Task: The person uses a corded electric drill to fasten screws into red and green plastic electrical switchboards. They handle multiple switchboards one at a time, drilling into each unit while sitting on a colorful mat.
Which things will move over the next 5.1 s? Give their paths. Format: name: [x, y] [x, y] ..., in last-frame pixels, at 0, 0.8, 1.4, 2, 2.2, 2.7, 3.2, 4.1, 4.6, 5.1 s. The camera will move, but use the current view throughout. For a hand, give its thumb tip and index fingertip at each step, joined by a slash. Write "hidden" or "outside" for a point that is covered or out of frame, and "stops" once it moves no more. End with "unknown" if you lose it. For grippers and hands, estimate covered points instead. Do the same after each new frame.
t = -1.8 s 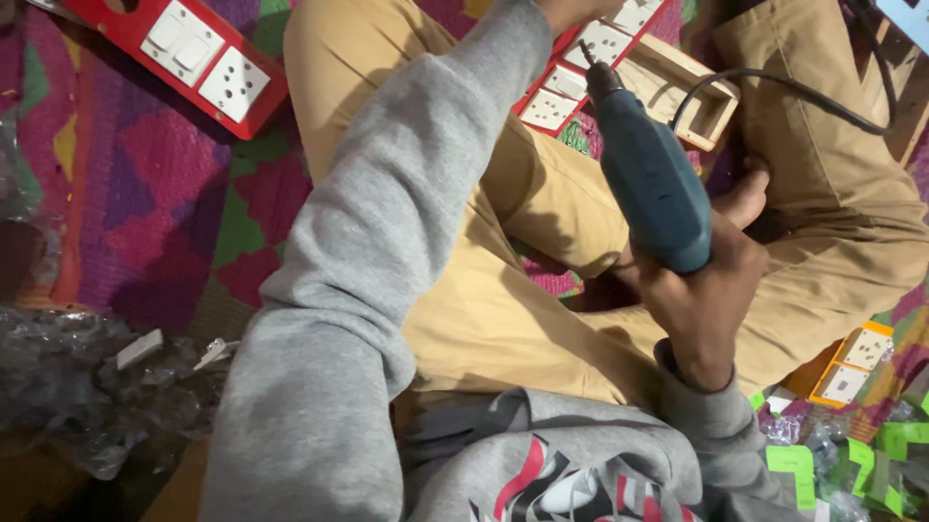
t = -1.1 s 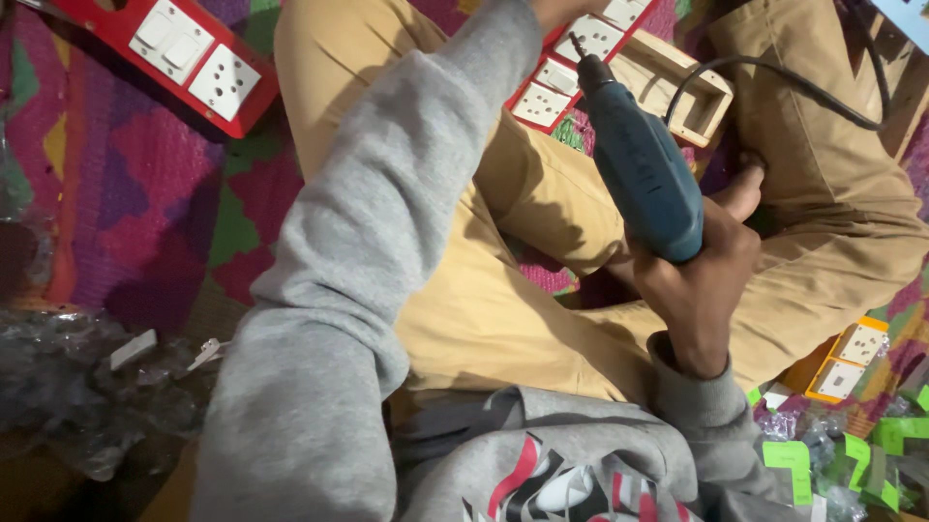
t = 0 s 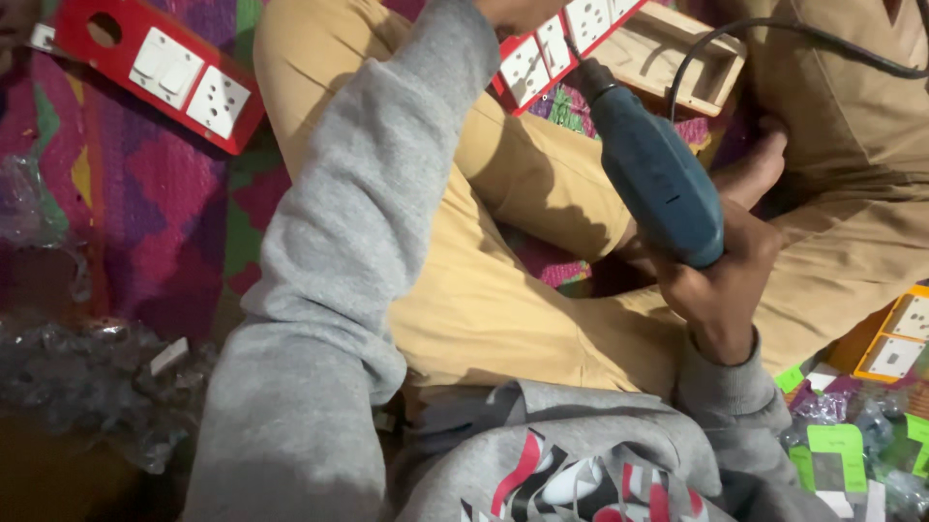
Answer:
blue corded electric drill: [656, 174] [677, 146] [684, 140] [742, 136] [761, 117] [825, 132] [816, 140] [805, 143] [791, 148] [715, 161]
long red switch panel: [578, 29] [579, 26] [578, 26] [579, 20] [573, 18] [619, 6] [619, 6] [619, 6] [570, 14] [566, 22]
left hand: outside/[566, 14] [570, 3]/[552, 17] [562, 9]/[546, 22] [551, 18]/[537, 19] [532, 13]/[516, 8] [750, 190]/[750, 151] [762, 230]/[754, 183] [765, 241]/[746, 196] [528, 57]/outside [531, 53]/[513, 10]
right hand: [651, 235]/[660, 222] [661, 209]/[675, 174] [659, 208]/[682, 158] [751, 219]/[722, 158] [842, 154]/[728, 175] [884, 212]/[770, 189] [874, 211]/[742, 210] [810, 207]/[742, 180] [759, 214]/[728, 164] [695, 225]/[680, 182]

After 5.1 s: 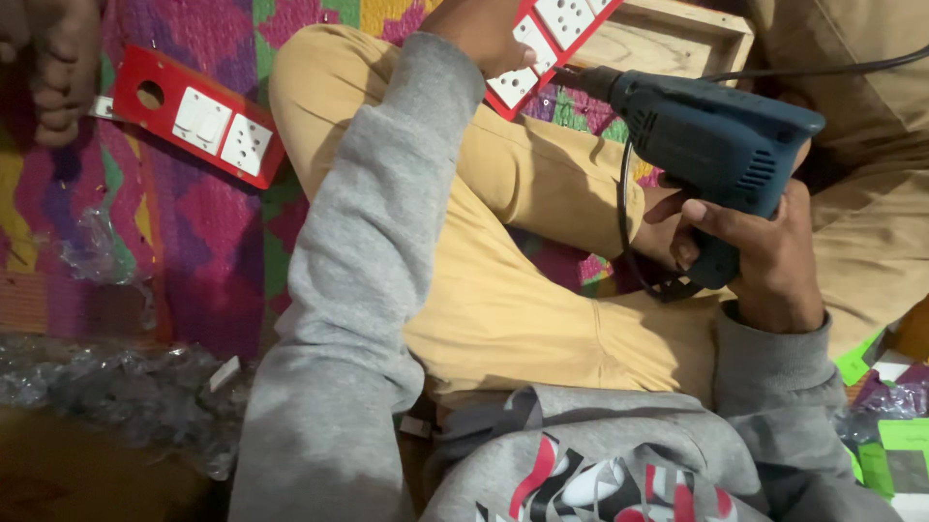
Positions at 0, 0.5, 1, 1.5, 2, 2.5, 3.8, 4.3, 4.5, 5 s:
blue corded electric drill: [711, 142] [706, 142] [689, 143] [682, 145] [688, 150] [675, 165] [621, 181] [603, 175] [608, 172] [593, 151]
long red switch panel: [559, 22] [559, 24] [563, 24] [563, 26] [565, 29] [567, 32] [567, 40] [521, 49] [510, 55] [497, 47]
left hand: [530, 55]/[509, 17] [533, 58]/[507, 23] [529, 57]/[509, 27] [520, 49]/[507, 34] [523, 48]/[513, 30] [523, 38]/[525, 27] [518, 45]/[516, 53] [481, 41]/[479, 46] [473, 46]/[471, 50] [477, 39]/[473, 40]
right hand: [695, 210]/[680, 167] [685, 204]/[673, 164] [659, 206]/[673, 163] [659, 208]/[668, 170] [660, 208]/[672, 159] [663, 238]/[652, 184] [610, 241]/[617, 190] [609, 243]/[612, 164] [625, 244]/[612, 159] [614, 218]/[597, 140]

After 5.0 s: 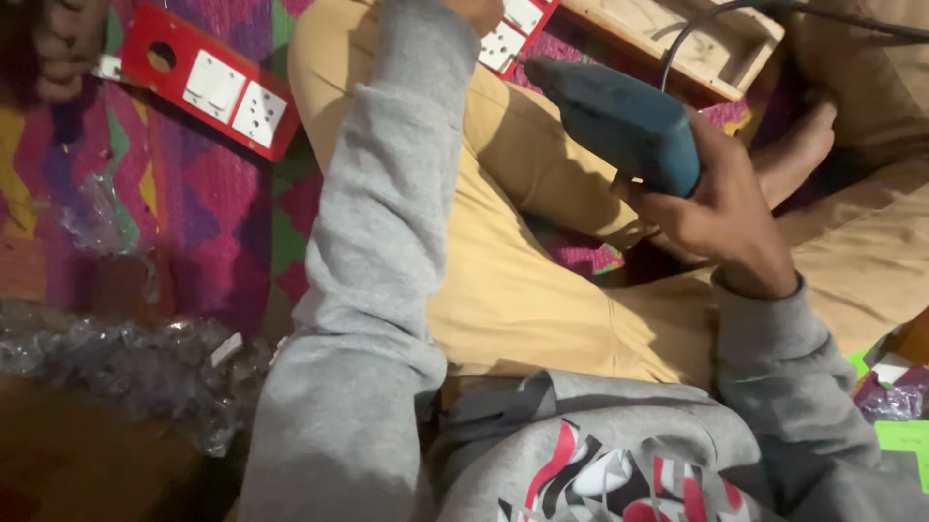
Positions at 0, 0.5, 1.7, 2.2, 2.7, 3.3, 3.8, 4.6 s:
blue corded electric drill: [626, 126] [617, 121] [606, 131] [623, 121] [639, 108] [672, 144] [668, 126] [663, 130]
long red switch panel: [520, 19] [524, 25] [541, 25] [549, 10] outside outside outside [760, 54]
left hand: [499, 10]/[493, 12] [505, 25]/[498, 23] [518, 33]/[506, 21] unknown
right hand: [644, 198]/[629, 115] [630, 201]/[625, 123] [624, 209]/[627, 107] [609, 192]/[622, 127] [629, 177]/[629, 103] [694, 158]/[645, 151] [719, 134]/[722, 151] [876, 90]/[862, 72]

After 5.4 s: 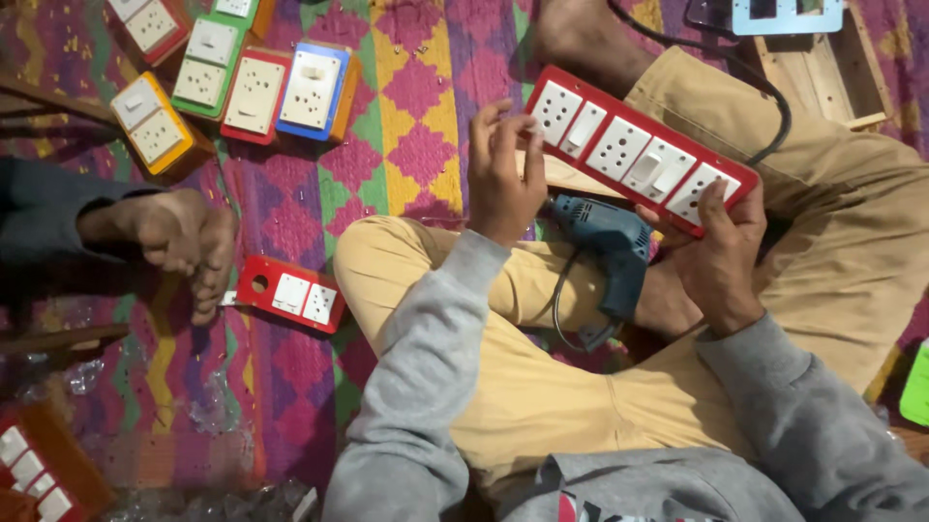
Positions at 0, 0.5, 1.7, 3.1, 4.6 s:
long red switch panel: [636, 154] [624, 158] [595, 163] [592, 167] [586, 167]
left hand: [537, 134]/[529, 121] [589, 160]/[554, 136] [582, 155]/[571, 144] [669, 244]/[670, 193] [539, 195]/[540, 126]
right hand: [718, 184]/[710, 166] [699, 186]/[689, 168] [661, 189]/[641, 187] [683, 175]/[676, 169] [635, 166]/[649, 159]

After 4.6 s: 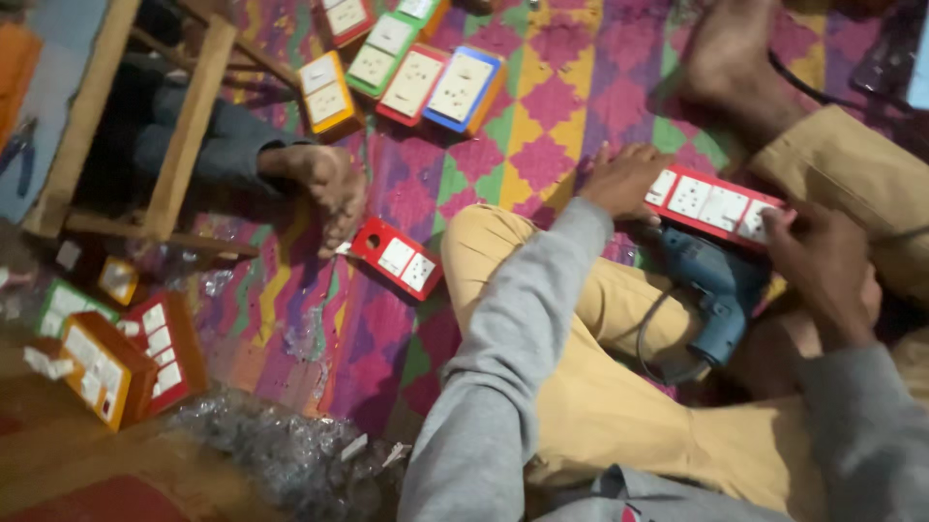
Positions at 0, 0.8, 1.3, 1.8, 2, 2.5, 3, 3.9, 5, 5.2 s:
long red switch panel: [711, 206] [430, 45] hidden hidden hidden hidden [328, 36] stops
long narrow wooden box: [704, 228] [432, 61] hidden hidden hidden hidden [337, 56] stops
small red switchboard with round hole: [395, 258] [395, 258] [395, 258] [395, 258] [395, 258] [395, 258] [395, 245] [403, 270] [388, 149] [381, 129]
left hand: [653, 223]/[672, 156] [461, 24]/[396, 19] [334, 11]/[300, 52] unknown
right hand: [768, 214]/[785, 211] [806, 198]/[792, 208] [768, 210]/[768, 217] [725, 231]/[737, 229] [704, 243]/[718, 229] [692, 243]/[704, 223] [682, 259]/[693, 228] [685, 261]/[699, 238] [675, 265]/[687, 235] [663, 271]/[672, 241]

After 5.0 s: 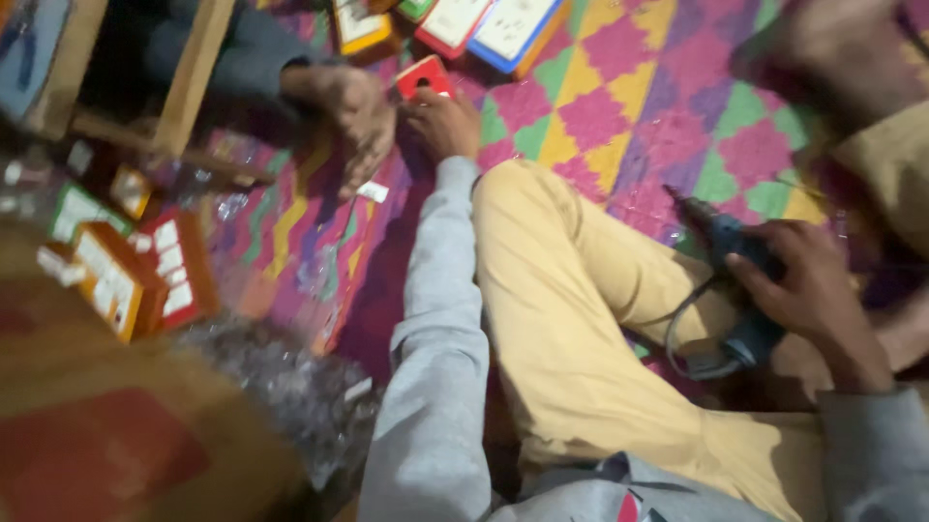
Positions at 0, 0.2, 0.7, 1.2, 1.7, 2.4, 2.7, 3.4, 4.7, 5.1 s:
blue corded electric drill: [745, 264] [745, 264] [745, 264] [745, 264] [745, 264] [745, 264] [745, 264] [745, 264] [843, 298] outside
small red switchboard with round hole: [428, 90] [423, 64] [433, 77] [432, 66] stops
dark green switch panel: hidden hidden outside outside outside outside outside [691, 109] [665, 134] [678, 161]
wide wooden box: hidden hidden outside outside outside outside outside [690, 106] stops
left hand: [460, 82]/[412, 81] [462, 63]/[404, 51] [480, 100]/[446, 65] [668, 58]/[635, 27] [698, 151]/[662, 83] [740, 88]/[689, 43] outside/[706, 7] [621, 107]/[606, 87] [648, 136]/[645, 81] [679, 162]/[691, 115]
right hand: [732, 264]/[752, 233] [717, 269]/[732, 237] [716, 265]/[738, 232] [720, 258]/[741, 225] outside outside outside [760, 131]/[764, 143] [848, 343]/[867, 294] outside

